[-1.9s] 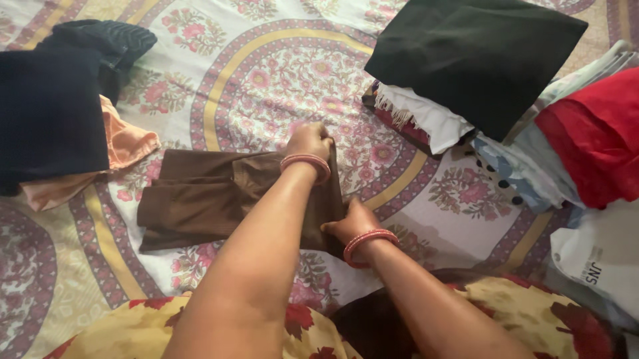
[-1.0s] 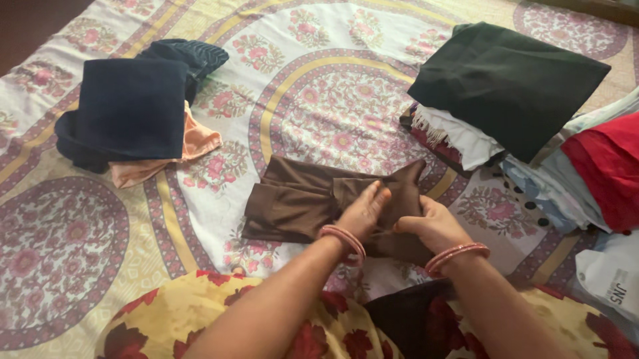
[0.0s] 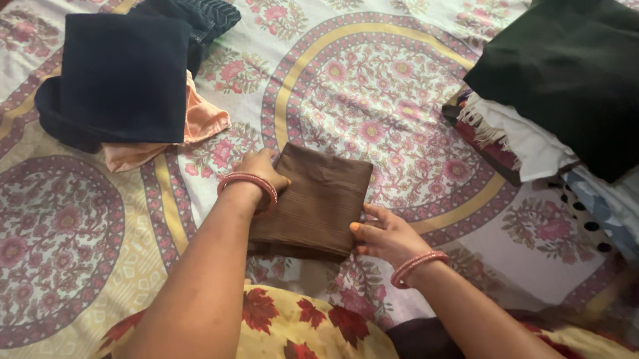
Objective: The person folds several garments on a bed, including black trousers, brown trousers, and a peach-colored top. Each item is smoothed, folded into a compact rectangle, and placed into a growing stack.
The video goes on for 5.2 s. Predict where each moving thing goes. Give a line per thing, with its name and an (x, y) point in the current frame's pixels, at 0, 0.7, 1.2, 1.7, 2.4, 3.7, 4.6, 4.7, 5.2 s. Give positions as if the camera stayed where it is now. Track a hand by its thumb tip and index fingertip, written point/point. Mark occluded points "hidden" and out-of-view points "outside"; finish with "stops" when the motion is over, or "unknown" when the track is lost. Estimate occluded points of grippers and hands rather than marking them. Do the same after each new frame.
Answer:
brown trousers: (315, 202) (324, 211) (344, 132) (347, 192) (345, 195) (343, 193) (547, 32) (593, 38) (582, 59)
left hand: (285, 184)/(270, 155) (319, 193)/(322, 183) (347, 178)/(340, 130) (306, 184)/(292, 162) (299, 187)/(304, 183) (325, 191)/(315, 186) (562, 30)/outside (595, 23)/outside (536, 123)/(556, 78)
right hand: (356, 226)/(354, 208) (363, 222)/(360, 205) (425, 173)/(396, 178) (399, 189)/(410, 176) (395, 195)/(395, 189) (383, 191)/(386, 190) outside outside outside

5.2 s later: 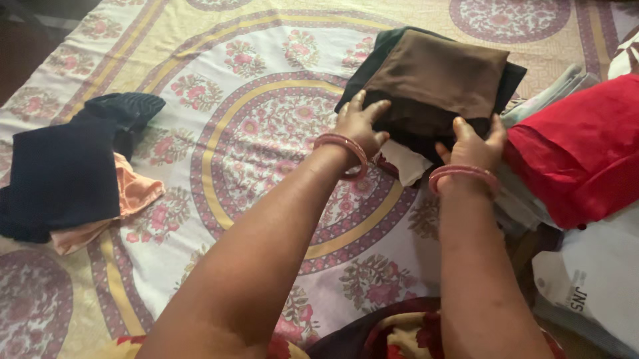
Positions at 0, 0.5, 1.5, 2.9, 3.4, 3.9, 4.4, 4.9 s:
peach-colored top: (134, 194) (134, 194) (125, 213) (285, 275) (288, 264) (296, 258) (293, 259) (272, 293)
dark blue jeans: (68, 172) (68, 172) (63, 182) (56, 249) stops
left hand: (386, 138)/(388, 101) (298, 239)/(295, 199) (108, 223)/(117, 222) (240, 283)/(251, 277) (238, 287)/(234, 253) (277, 317)/(279, 286) (274, 310)/(277, 287) (275, 302)/(275, 278)
right hand: (457, 122)/(494, 115) (290, 234)/(299, 198) (279, 303)/(264, 248) (303, 256)/(302, 239) (333, 276)/(329, 261) (328, 284)/(336, 253) (325, 286)/(340, 252) (304, 309)/(315, 254)

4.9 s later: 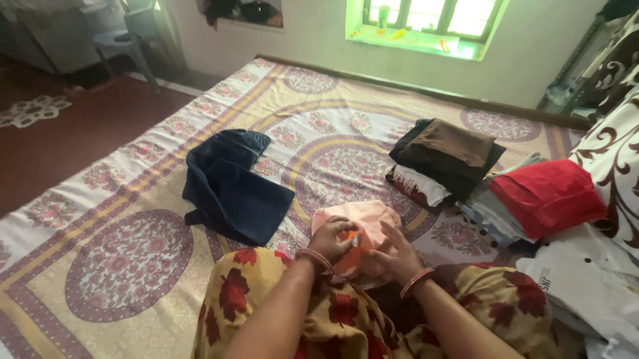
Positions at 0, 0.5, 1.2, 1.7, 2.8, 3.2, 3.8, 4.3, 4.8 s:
peach-colored top: (357, 231) (400, 230) (369, 242) (363, 234) (367, 234) (363, 236) (376, 191) (386, 143) (353, 233)
left hand: (356, 239)/(358, 226) (414, 186)/(412, 186) (341, 232)/(337, 218) (375, 254)/(368, 244) (307, 203)/(314, 200) (301, 202)/(303, 204) (301, 126)/(303, 132) (286, 37)/(284, 49) (304, 222)/(312, 214)
right hand: (370, 253)/(381, 219) (394, 223)/(403, 202) (406, 234)/(398, 240) (391, 239)/(375, 237) (424, 230)/(420, 228) (428, 227)/(425, 230) (464, 142)/(483, 142) (537, 37)/(536, 44) (427, 232)/(420, 233)

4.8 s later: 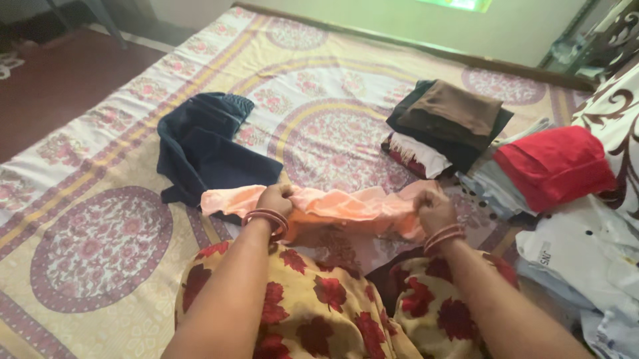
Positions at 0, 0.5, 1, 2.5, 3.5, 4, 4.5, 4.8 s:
left hand: (291, 198)/(300, 190) (307, 199)/(305, 198) (309, 195)/(310, 193) (302, 197)/(310, 189) (313, 207)/(316, 193) (318, 214)/(314, 201) (323, 204)/(325, 196) (339, 256)/(342, 249)
right hand: (424, 206)/(416, 207) (394, 225)/(395, 222) (400, 211)/(405, 207) (407, 217)/(405, 208) (391, 227)/(392, 214) (385, 226)/(391, 210) (396, 221)/(392, 216) (401, 217)/(397, 216)

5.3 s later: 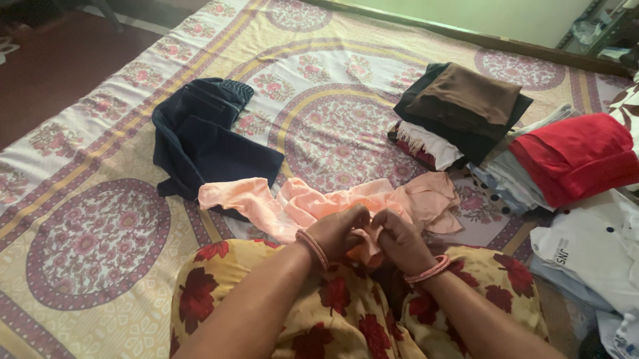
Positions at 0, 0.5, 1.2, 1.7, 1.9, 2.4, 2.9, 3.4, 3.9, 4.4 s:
peach-colored top: (344, 206) (354, 202) (356, 214) (378, 181) (383, 160) (406, 127) (438, 115) (420, 142) (352, 72) (334, 114)
left hand: (363, 237)/(364, 220) (362, 235)/(359, 223) (366, 230)/(366, 214) (350, 195)/(353, 185) (328, 179)/(326, 173) (351, 204)/(354, 200) (352, 214)/(354, 201) (313, 187)/(310, 191) (173, 54)/(185, 51) (190, 96)/(196, 103)
right hand: (381, 232)/(375, 228) (367, 242)/(374, 223) (377, 217)/(382, 195) (379, 107)/(359, 108) (416, 32)/(384, 21) outside outside outside outside (428, 142)/(430, 132)

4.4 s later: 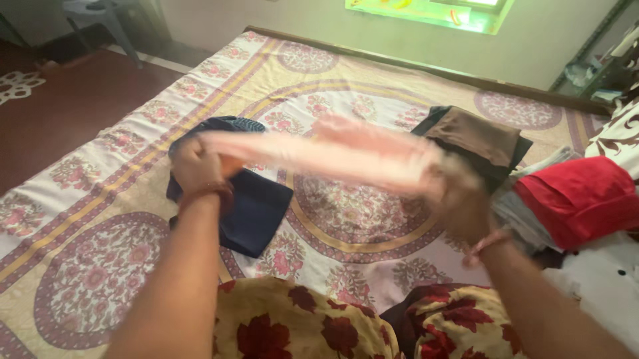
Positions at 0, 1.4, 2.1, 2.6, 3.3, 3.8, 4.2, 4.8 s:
peach-colored top: (339, 157) (368, 195) (366, 208) (359, 214) (354, 211) (354, 205) (356, 205) (353, 200)
left hand: (205, 139)/(210, 145) (338, 222)/(326, 208) (341, 244)/(335, 240) (324, 233)/(319, 232) (322, 161)/(321, 170) (307, 160)/(293, 152) (353, 171)/(340, 168) (329, 163)/(325, 150)
right hand: (429, 184)/(431, 174) (419, 283)/(412, 279) (417, 288)/(404, 286) (406, 266)/(396, 256) (369, 208)/(379, 194) (367, 208)/(372, 196) (369, 209)/(373, 197) (370, 213)/(375, 189)

